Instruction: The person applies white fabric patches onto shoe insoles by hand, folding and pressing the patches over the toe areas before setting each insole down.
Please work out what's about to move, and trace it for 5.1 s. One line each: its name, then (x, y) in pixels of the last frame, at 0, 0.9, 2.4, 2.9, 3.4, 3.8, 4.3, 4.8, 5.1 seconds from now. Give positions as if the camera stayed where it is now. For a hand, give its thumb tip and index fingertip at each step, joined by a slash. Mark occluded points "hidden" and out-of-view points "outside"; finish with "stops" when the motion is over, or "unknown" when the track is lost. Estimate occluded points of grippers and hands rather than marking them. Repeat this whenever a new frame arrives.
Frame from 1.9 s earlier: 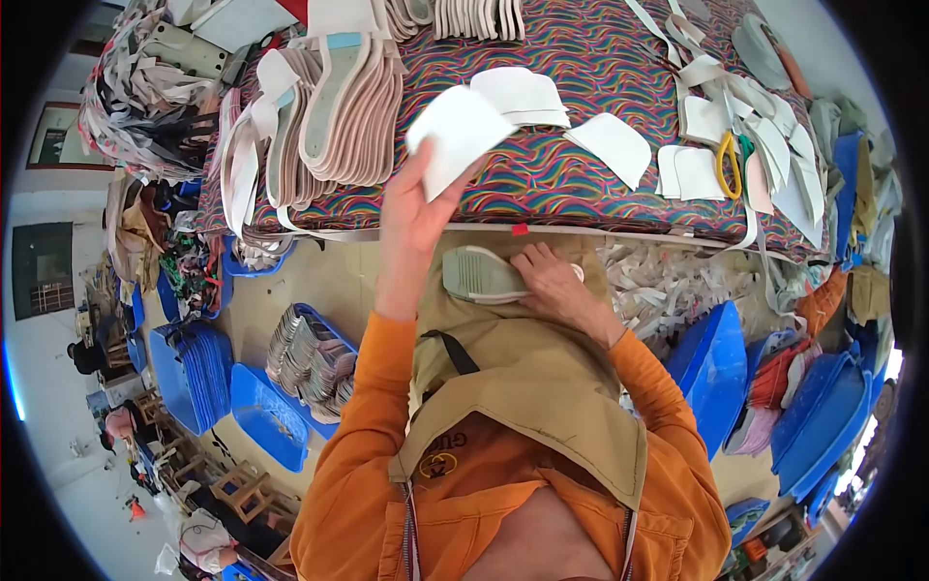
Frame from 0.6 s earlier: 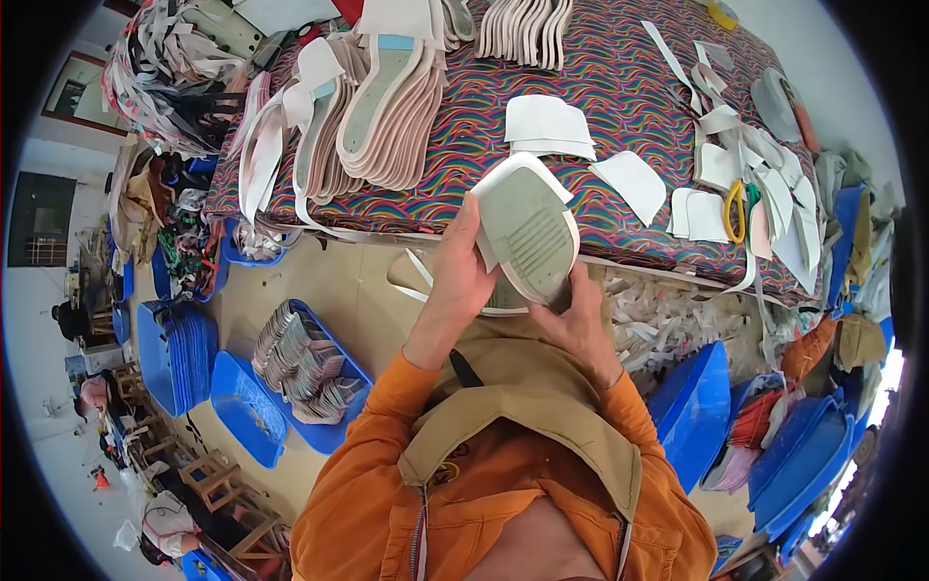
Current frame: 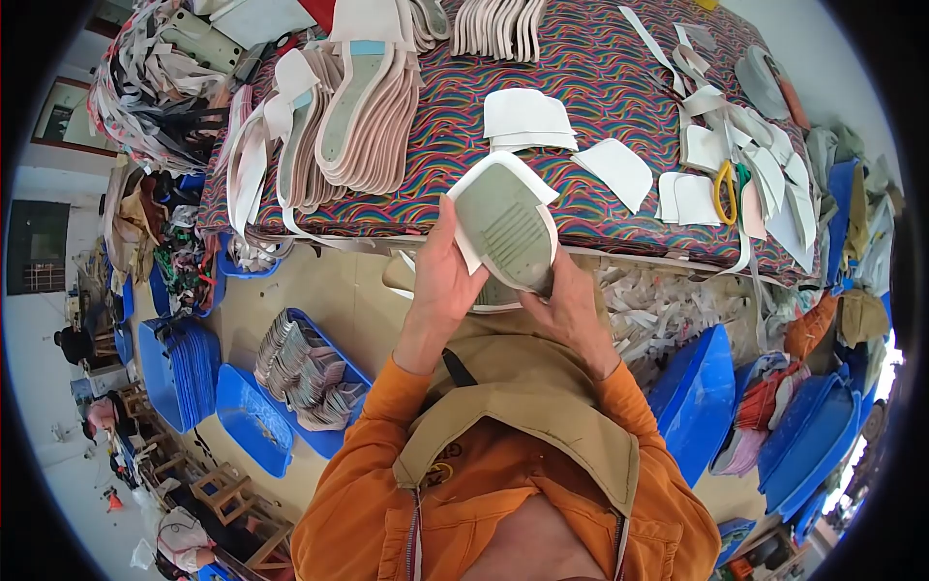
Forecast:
white fabric patch: (491, 171) (447, 65) (453, 74) stops
grey-green insole: (511, 237) (460, 120) (444, 134) stops
white fabric patch: (617, 171) (617, 171) (630, 163) (540, 145) (446, 191) (435, 194) (430, 195) (485, 166) (483, 168)
grey-green insole: (493, 296) (493, 296) (493, 296) (498, 291) (495, 303) (492, 300) (494, 305) (507, 239) (512, 237)
left hand: (436, 199)/(484, 183) (455, 174)/(443, 140) (612, 169)/(619, 147) (523, 164)/(531, 142) (413, 195)/(437, 174) (400, 194)/(412, 164) (392, 198)/(408, 170) (432, 194)/(462, 167) (438, 197)/(470, 170)
right hand: (524, 290)/(541, 241) (506, 143)/(506, 115) (632, 176)/(647, 147) (533, 296)/(535, 273) (514, 324)/(506, 294) (507, 330)/(505, 295) (507, 332)/(512, 293) (505, 294)/(526, 249) (510, 294)/(533, 242)

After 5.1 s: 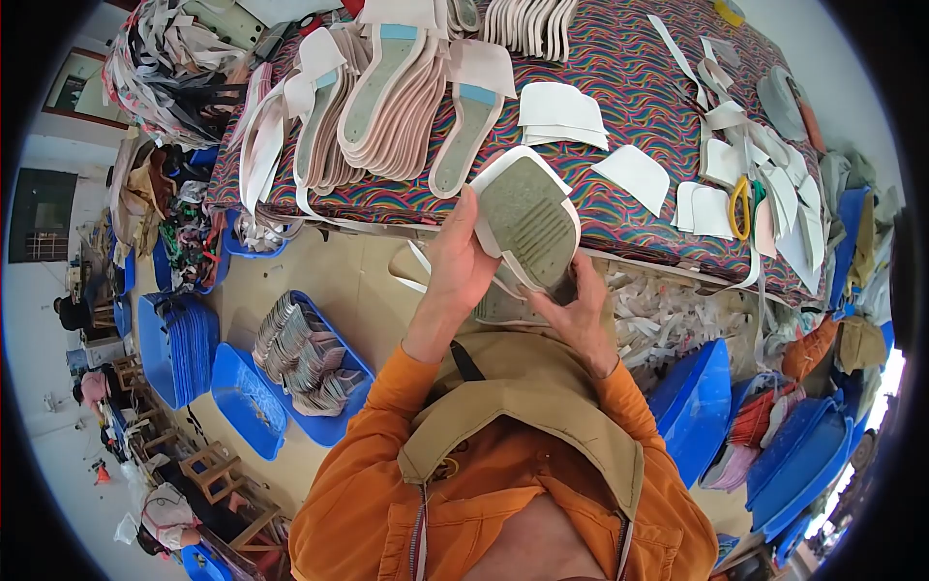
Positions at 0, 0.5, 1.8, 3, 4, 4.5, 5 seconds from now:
white fabric patch: (511, 161) (518, 162) (483, 62) stops
grey-green insole: (530, 234) (530, 234) (472, 117) (465, 128) stops
white fabric patch: (634, 177) (634, 177) (634, 177) (650, 174) (467, 206) (515, 175) (513, 173)
grey-green insole: (504, 308) (504, 308) (504, 308) (504, 308) (540, 257) (527, 243) (527, 238)
left hand: (464, 186)/(497, 163) (466, 190)/(502, 167) (482, 154)/(472, 122) (642, 184)/(650, 169) (433, 195)/(456, 180) (461, 191)/(507, 185) (454, 191)/(504, 184)
right hand: (526, 291)/(554, 241) (523, 288)/(552, 243) (659, 190)/(668, 173) (644, 195)/(657, 177) (528, 317)/(542, 280) (532, 299)/(553, 256) (539, 292)/(561, 244)

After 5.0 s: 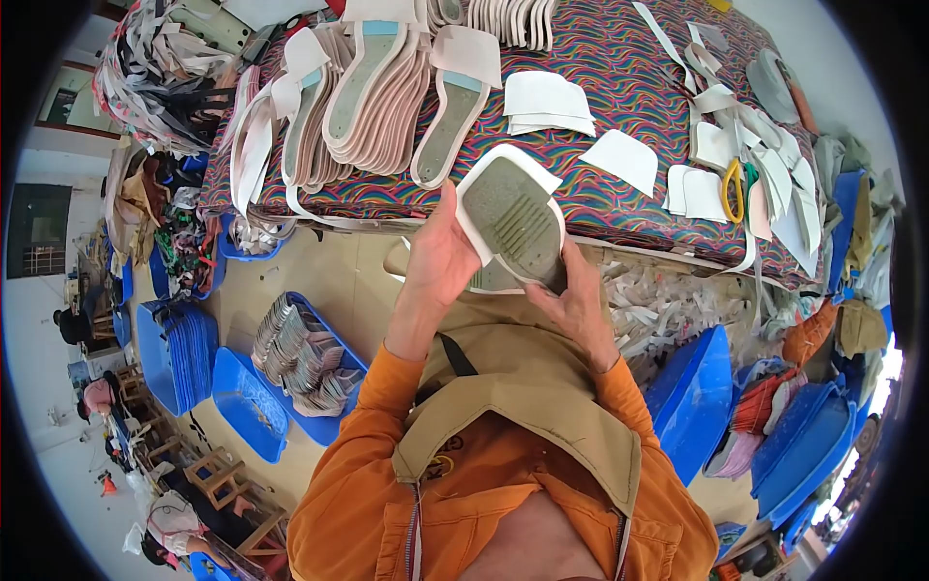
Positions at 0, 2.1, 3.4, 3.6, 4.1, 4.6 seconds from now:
white fabric patch: (498, 161) hidden (599, 95) (577, 63) (470, 49) (470, 49)
grey-green insole: (518, 228) (539, 217) (616, 167) (561, 152) (451, 114) (451, 114)
right hand: (530, 280)/(550, 231) (541, 272)/(567, 233) (595, 217)/(592, 181) (594, 189)/(597, 165) (635, 163)/(649, 142) (633, 165)/(647, 147)

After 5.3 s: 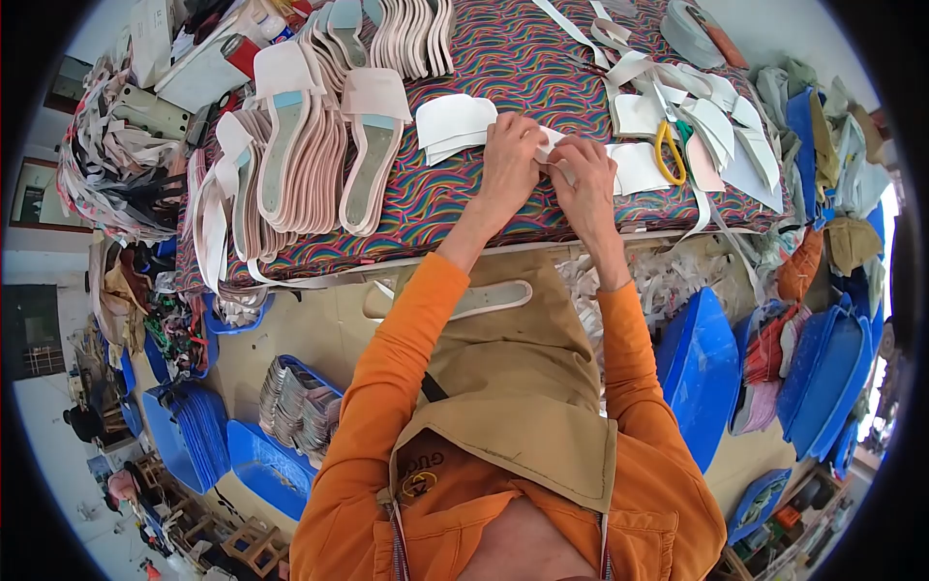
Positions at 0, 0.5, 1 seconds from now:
white fabric patch: (550, 145) (372, 225) (365, 241)
grey-green insole: (475, 301) (440, 299) (441, 279)
left hand: (533, 154)/(541, 129) (371, 227)/(365, 200) (338, 237)/(372, 212)
right hand: (556, 168)/(559, 157) (480, 302)/(470, 281) (485, 322)/(493, 278)

